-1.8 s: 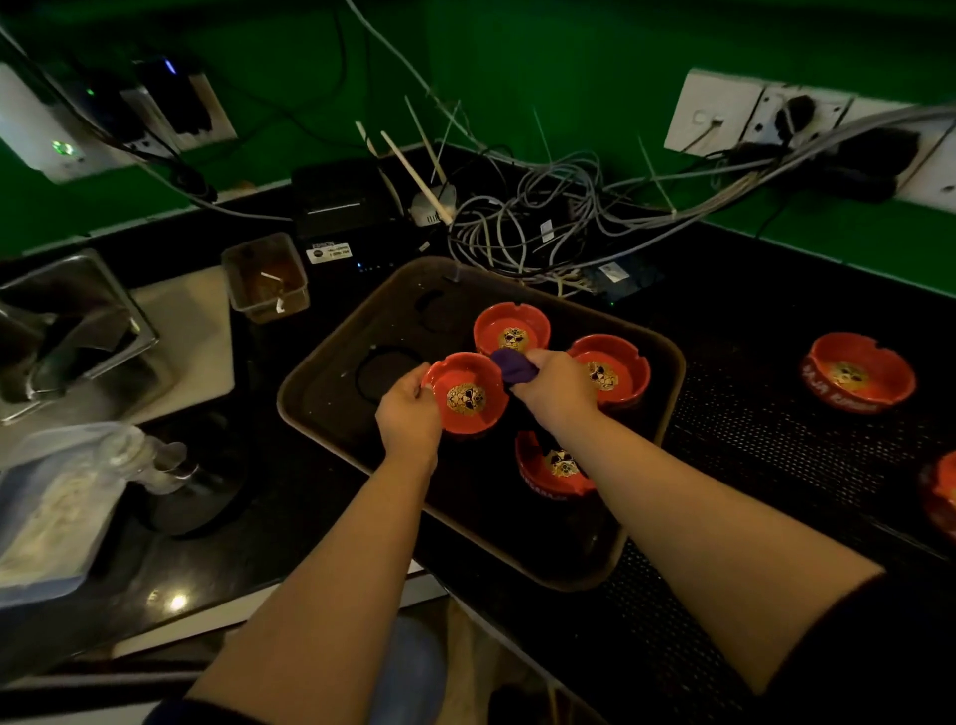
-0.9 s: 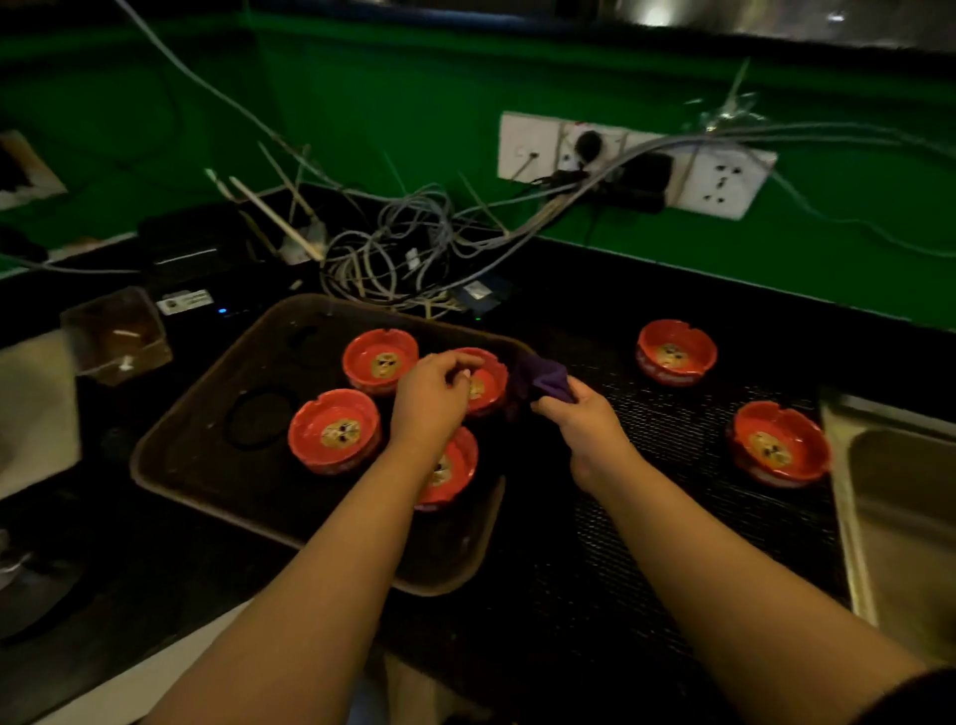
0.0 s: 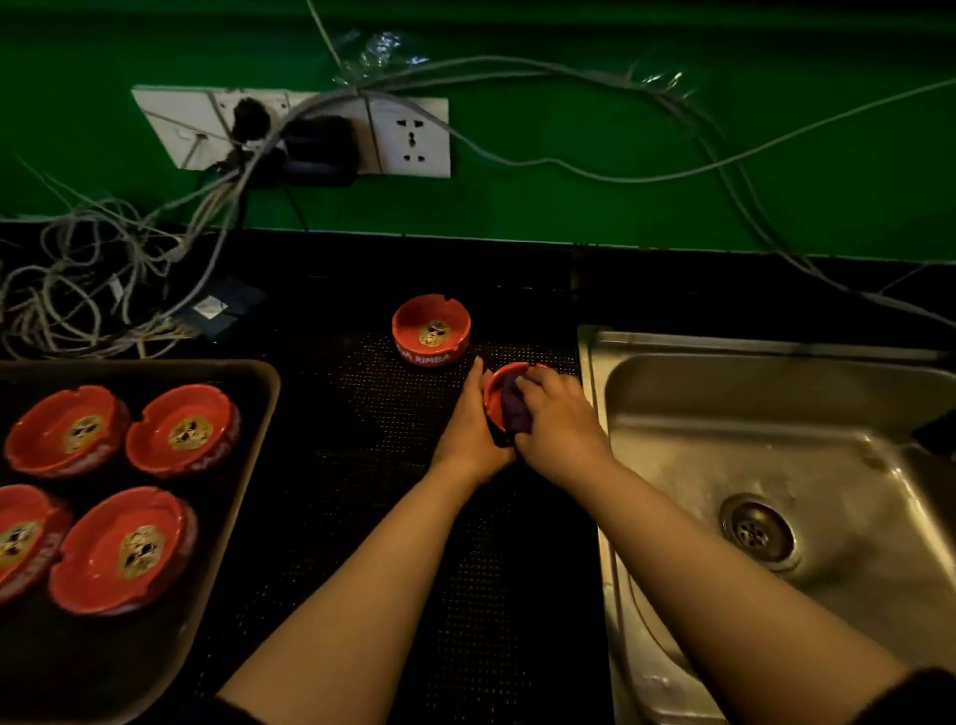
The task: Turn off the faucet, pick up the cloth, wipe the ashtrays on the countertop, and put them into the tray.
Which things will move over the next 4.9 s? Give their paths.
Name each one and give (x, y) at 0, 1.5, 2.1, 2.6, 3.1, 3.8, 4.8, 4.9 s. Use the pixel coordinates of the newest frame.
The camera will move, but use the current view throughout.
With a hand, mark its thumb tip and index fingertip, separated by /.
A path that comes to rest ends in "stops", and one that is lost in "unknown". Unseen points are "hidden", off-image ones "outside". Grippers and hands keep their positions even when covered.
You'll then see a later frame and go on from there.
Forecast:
purple cloth: (514, 404) (539, 386) (536, 369) (502, 380) (510, 394) (521, 394) (543, 429) (540, 430)
red ashtray: (508, 398) (518, 404) (520, 408) (505, 428) (505, 442) (510, 434) stops
left hand: (528, 446)/(474, 364) (532, 453)/(499, 376) (535, 454)/(497, 377) (485, 387)/(480, 366) (481, 417)/(471, 415) (484, 428)/(484, 428) (470, 440)/(437, 390) (484, 436)/(463, 380)
right hand: (516, 426)/(519, 371) (540, 394)/(534, 376) (544, 380)/(544, 355) (513, 390)/(493, 372) (521, 405)/(513, 384) (507, 410)/(517, 388) (525, 424)/(539, 424) (521, 425)/(534, 429)

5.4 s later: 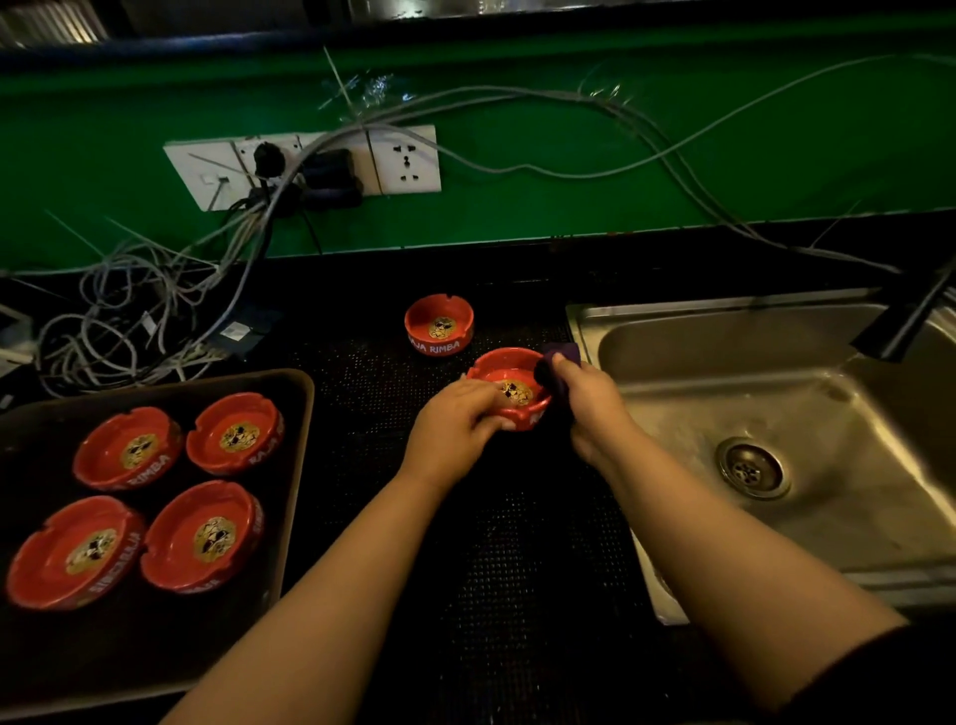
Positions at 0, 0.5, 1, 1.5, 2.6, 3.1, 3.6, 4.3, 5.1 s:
purple cloth: (559, 363) (533, 354) (492, 379) (492, 355) (531, 393) (472, 404) (479, 415) (497, 434) (467, 410)
red ashtray: (511, 386) (507, 388) (483, 367) (478, 367) (490, 415) (470, 427) (477, 425) (473, 434) (424, 441)
left hand: (510, 422)/(510, 407) (501, 391)/(513, 385) (470, 363)/(491, 367) (476, 373)/(489, 377) (465, 419)/(463, 379) (463, 417)/(454, 389) (460, 420)/(453, 390) (448, 424)/(438, 398) (388, 441)/(377, 421)
right hand: (549, 358)/(538, 360) (529, 359)/(537, 334) (492, 399)/(495, 357) (475, 371)/(495, 325) (511, 398)/(522, 393) (489, 443)/(480, 381) (472, 427)/(458, 401) (499, 440)/(480, 443) (459, 392)/(461, 407)

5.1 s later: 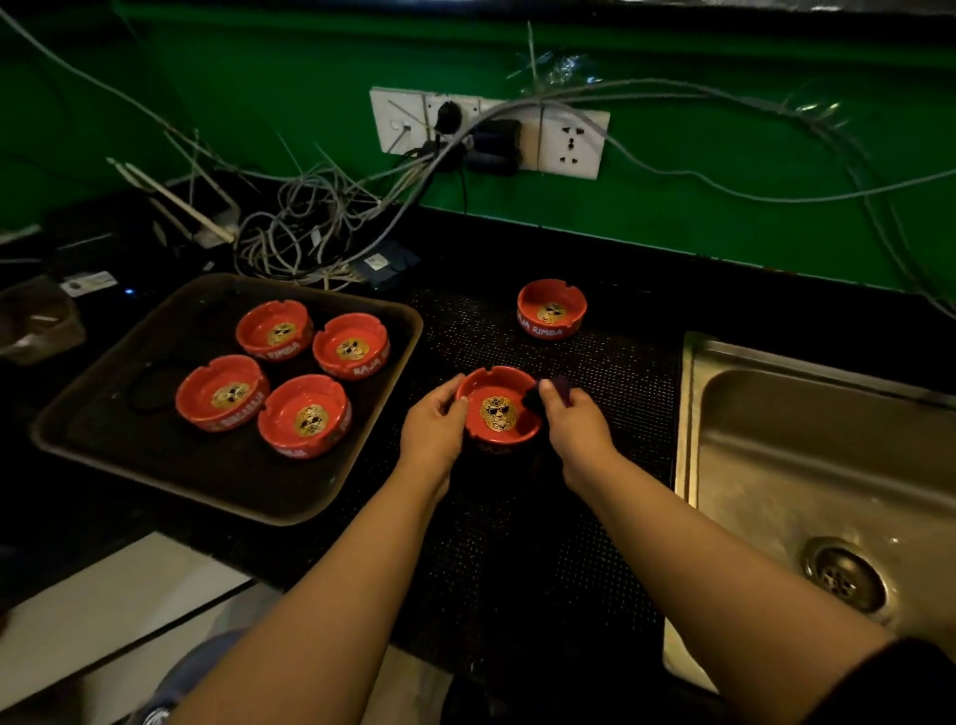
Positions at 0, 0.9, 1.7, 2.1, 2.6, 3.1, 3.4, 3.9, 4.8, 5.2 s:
purple cloth: (547, 395) (237, 333) (222, 278) (217, 280) (360, 273) (562, 284) (588, 297) (572, 336) (506, 410) (506, 413)
red ashtray: (499, 408) (194, 342) (209, 313) stops
red ashtray: (551, 308) (551, 308) (551, 308) (551, 308) (551, 308) (551, 308) (550, 309) (530, 351) (514, 412) (515, 412)
left hand: (468, 394)/(464, 375) (130, 341)/(132, 336) (162, 307)/(162, 303) (181, 310)/(170, 294) (299, 284)/(310, 276) (509, 301)/(514, 286) (533, 307)/(525, 295) (511, 347)/(509, 325) (528, 455)/(485, 371) (527, 455)/(493, 378)
right hand: (545, 375)/(543, 389) (212, 318)/(224, 302) (214, 285)/(222, 272) (217, 289)/(216, 268) (363, 282)/(359, 253) (560, 298)/(561, 268) (584, 306)/(590, 283) (571, 349)/(576, 323) (510, 416)/(504, 384) (520, 406)/(495, 392)

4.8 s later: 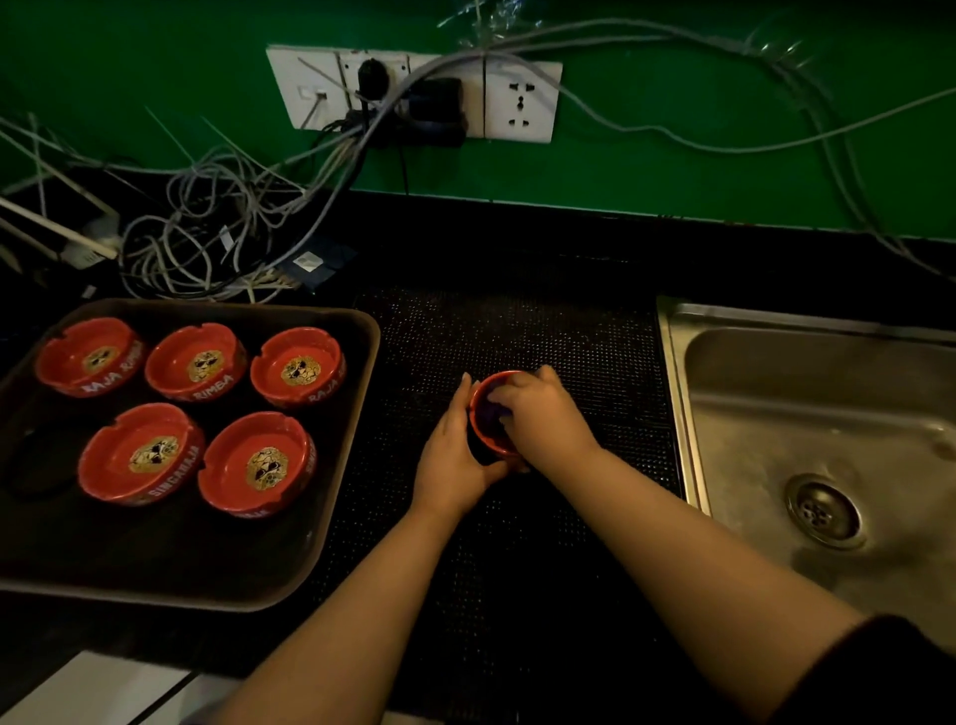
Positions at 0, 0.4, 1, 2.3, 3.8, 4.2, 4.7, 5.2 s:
purple cloth: (494, 414) (496, 418) (504, 420) (536, 380) (543, 401) (543, 411) (552, 417) (568, 422)
red ashtray: (502, 414) (503, 414) (506, 414) (513, 414) (522, 440) (522, 454) (532, 460) (541, 458)
left hand: (530, 463)/(464, 375) (528, 463)/(474, 381) (529, 466)/(478, 383) (538, 465)/(475, 390) (496, 407)/(490, 407) (507, 417)/(492, 415) (496, 439)/(490, 448) (547, 500)/(527, 457)
right hand: (500, 421)/(486, 386) (511, 408)/(479, 397) (522, 434)/(492, 425) (543, 391)/(554, 369) (550, 418)/(547, 386) (545, 422)/(554, 401) (555, 432)/(558, 411) (560, 431)/(573, 424)

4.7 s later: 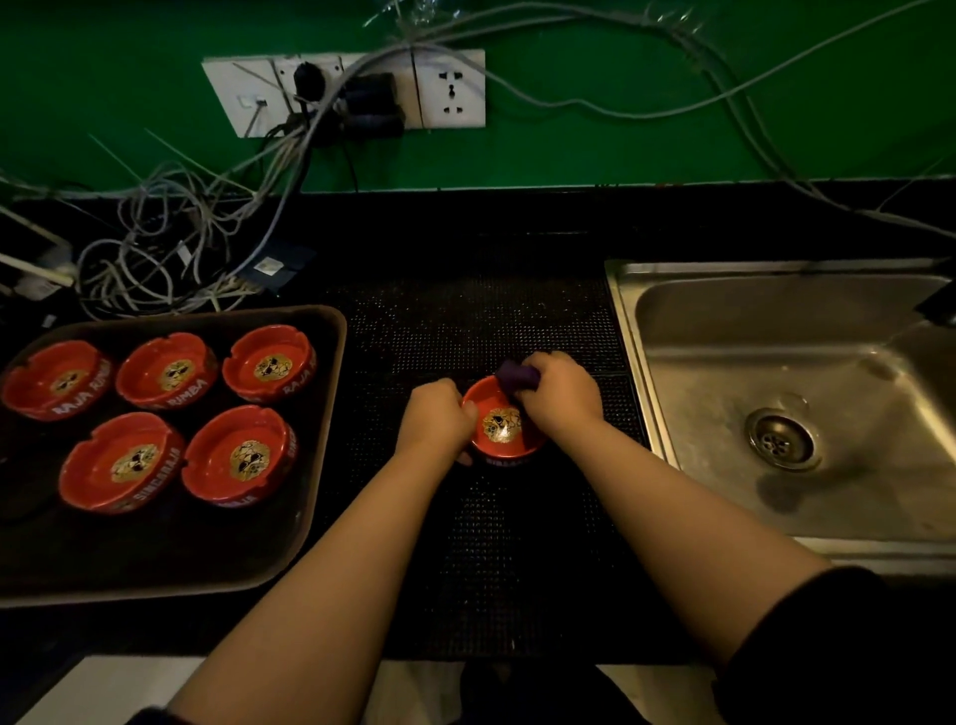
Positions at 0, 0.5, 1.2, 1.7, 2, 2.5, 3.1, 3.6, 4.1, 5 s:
purple cloth: (517, 377) (530, 375) (538, 344) (487, 362) (504, 361) (521, 342) (515, 318) (540, 334) (518, 342) (513, 370)
red ashtray: (503, 420) (511, 416) (500, 418) (483, 370) (486, 386) (512, 380) (525, 362) (517, 369) (491, 387) (479, 409)
left hand: (466, 403)/(462, 411) (517, 446)/(496, 412) (502, 409)/(515, 406) (463, 375)/(485, 372) (466, 387)/(486, 391) (471, 369)/(490, 375) (527, 372)/(535, 368) (532, 414)/(539, 390) (462, 395)/(449, 376) (452, 415)/(433, 392)
right hand: (520, 389)/(521, 370) (525, 387)/(537, 381) (533, 373)/(514, 347) (497, 400)/(495, 345) (517, 387)/(520, 347) (533, 330)/(518, 326) (534, 314)/(514, 330) (535, 336)/(529, 345) (517, 336)/(511, 350) (510, 373)/(525, 375)

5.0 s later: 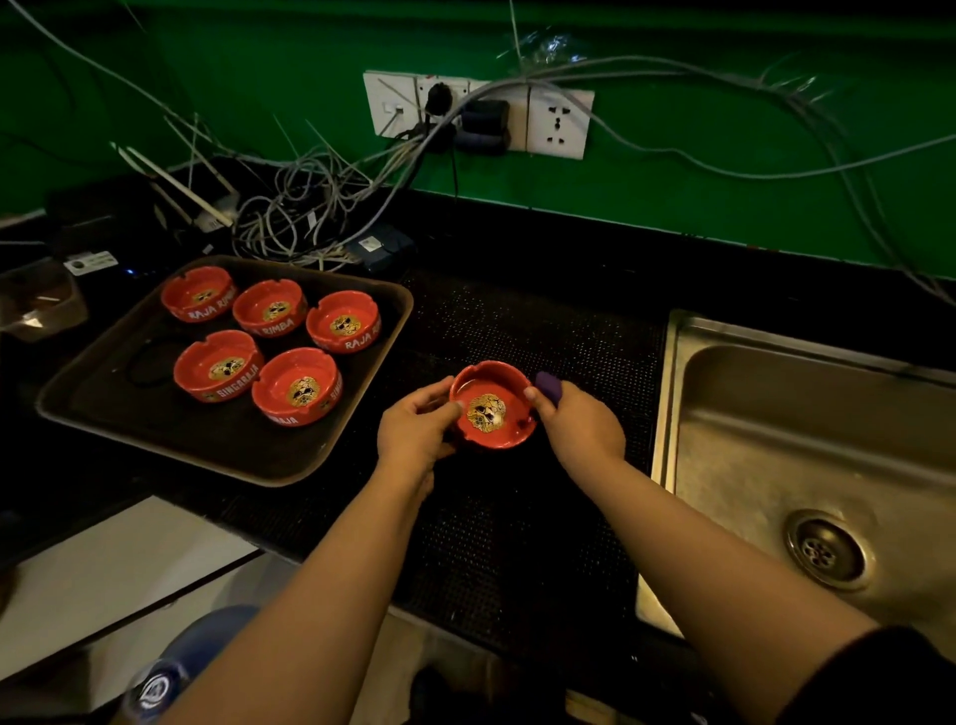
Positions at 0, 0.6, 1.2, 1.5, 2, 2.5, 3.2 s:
purple cloth: (548, 387) (565, 467) (596, 477) (596, 477) (596, 477) hidden hidden
red ashtray: (491, 405) (466, 451) (415, 497) (337, 491) (215, 423) (116, 340) (136, 345)
left hand: (464, 401)/(455, 377) (432, 447)/(425, 424) (373, 500)/(371, 472) (290, 494)/(293, 471) (166, 432)/(167, 425) (76, 351)/(73, 349) (117, 358)/(84, 352)
right hand: (528, 381)/(548, 390) (524, 497)/(558, 454) (463, 503)/(472, 475) (379, 485)/(382, 465) (254, 405)/(253, 391) (145, 321)/(147, 313) (168, 324)/(170, 313)

